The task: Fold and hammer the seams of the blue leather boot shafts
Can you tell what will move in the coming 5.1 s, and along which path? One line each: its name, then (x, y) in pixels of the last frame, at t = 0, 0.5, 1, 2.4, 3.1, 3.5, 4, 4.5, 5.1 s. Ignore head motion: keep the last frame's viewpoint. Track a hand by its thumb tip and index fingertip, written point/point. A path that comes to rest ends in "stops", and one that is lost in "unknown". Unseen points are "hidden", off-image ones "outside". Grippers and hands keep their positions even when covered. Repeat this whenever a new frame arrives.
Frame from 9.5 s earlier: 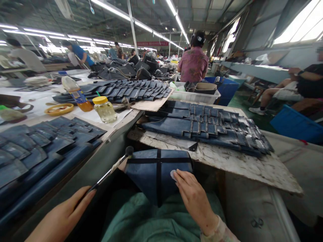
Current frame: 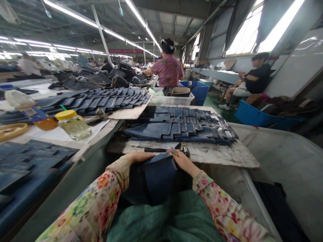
small white folding tool: (174, 153) (181, 162) (183, 178) (159, 167) (148, 170) (146, 173) (146, 171) (144, 173) (140, 169)
blue leather boot shaft: (149, 177) (142, 178) (142, 180) (142, 178) (142, 181) (142, 182) (142, 182) (142, 180) (139, 180)
right hand: (170, 153)/(167, 154) (177, 164)/(175, 161) (180, 179)/(176, 172) (161, 172)/(157, 166) (152, 175)/(148, 170) (149, 177)/(145, 174) (149, 173)/(146, 172) (148, 177)/(145, 174) (145, 173)/(140, 168)

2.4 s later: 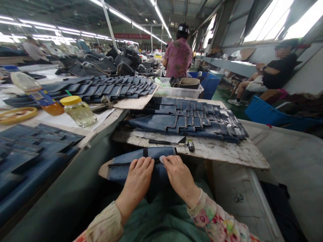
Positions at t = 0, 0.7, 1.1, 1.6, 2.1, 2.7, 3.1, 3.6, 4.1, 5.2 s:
small white folding tool: (163, 159) (152, 162) (150, 164) (150, 163) (148, 164) (144, 160) (151, 167) (139, 165) hidden (186, 144)
left hand: (148, 168)/(155, 162) (138, 176)/(142, 164) (136, 176)/(141, 165) (142, 166)/(142, 168) (141, 174)/(146, 167) (141, 174)/(146, 166) (142, 174)/(146, 165) (134, 176)/(137, 165) (113, 179)/(116, 168) (145, 171)/(146, 161)
right hand: (165, 165)/(161, 159) (155, 167)/(152, 162) (153, 169)/(149, 165) (153, 165)/(149, 163) (151, 168)/(148, 165) (149, 164)/(144, 159) (156, 172)/(150, 166) (143, 170)/(137, 166) (121, 173)/(115, 169) (188, 151)/(185, 144)

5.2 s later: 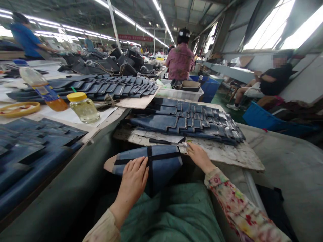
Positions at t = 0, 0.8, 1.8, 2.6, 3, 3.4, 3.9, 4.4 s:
black-handled mallet: (172, 143) (166, 142) (122, 170) (146, 165) (156, 166) (161, 162) (162, 158) (181, 141)
small white folding tool: (185, 145) (182, 147) (174, 197) (175, 197) (177, 196) (180, 197) (182, 196) (190, 181)
left hand: (146, 168)/(147, 159) (160, 188)/(170, 170) (116, 203)/(119, 197) (136, 188)/(138, 186) (146, 181)/(145, 182) (152, 178)/(151, 180) (151, 170)/(148, 173) (172, 137)/(171, 137)
right hand: (188, 151)/(185, 144) (189, 152)/(186, 151) (184, 194)/(171, 187) (186, 197)/(174, 188) (189, 199)/(175, 189) (191, 197)/(178, 188) (193, 199)/(179, 188) (196, 184)/(185, 175)

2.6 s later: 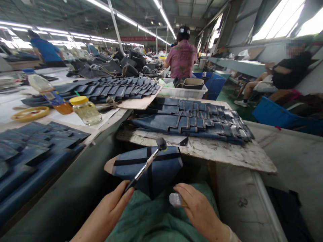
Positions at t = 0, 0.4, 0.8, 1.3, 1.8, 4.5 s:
black-handled mallet: (146, 166) (157, 167) (163, 162) (164, 158) (184, 139) (173, 154)
small white folding tool: (175, 199) (177, 199) (181, 200) (183, 199) (192, 183) hidden
left hand: (134, 190)/(137, 187) (145, 183)/(145, 183) (151, 180)/(151, 181) (150, 171)/(148, 174) (173, 137)/(172, 137) outside
right hand: (187, 200)/(174, 190) (189, 202)/(176, 191) (192, 200)/(179, 190) (195, 202)/(180, 190) (197, 186)/(186, 177) unknown

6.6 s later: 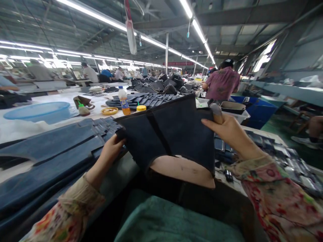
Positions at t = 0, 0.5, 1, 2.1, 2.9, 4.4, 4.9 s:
small white folding tool: (217, 112) (209, 149) (211, 160) (213, 190) (215, 169) (185, 165) (182, 165)
blue leather boot shaft: (164, 134) (181, 172) (183, 181) (180, 178) (182, 175) (179, 179) (178, 179)
left hand: (129, 139)/(128, 134) (150, 172)/(151, 164) (177, 157)/(179, 149) (195, 175)/(201, 169) (212, 179)/(213, 173) (175, 176)/(180, 167) (177, 167)/(179, 167)
right hand: (203, 120)/(206, 121) (211, 155)/(213, 157) (211, 163)/(207, 160) (218, 194)/(210, 181) (220, 176)/(214, 167) (188, 171)/(185, 165) (186, 170)/(181, 166)

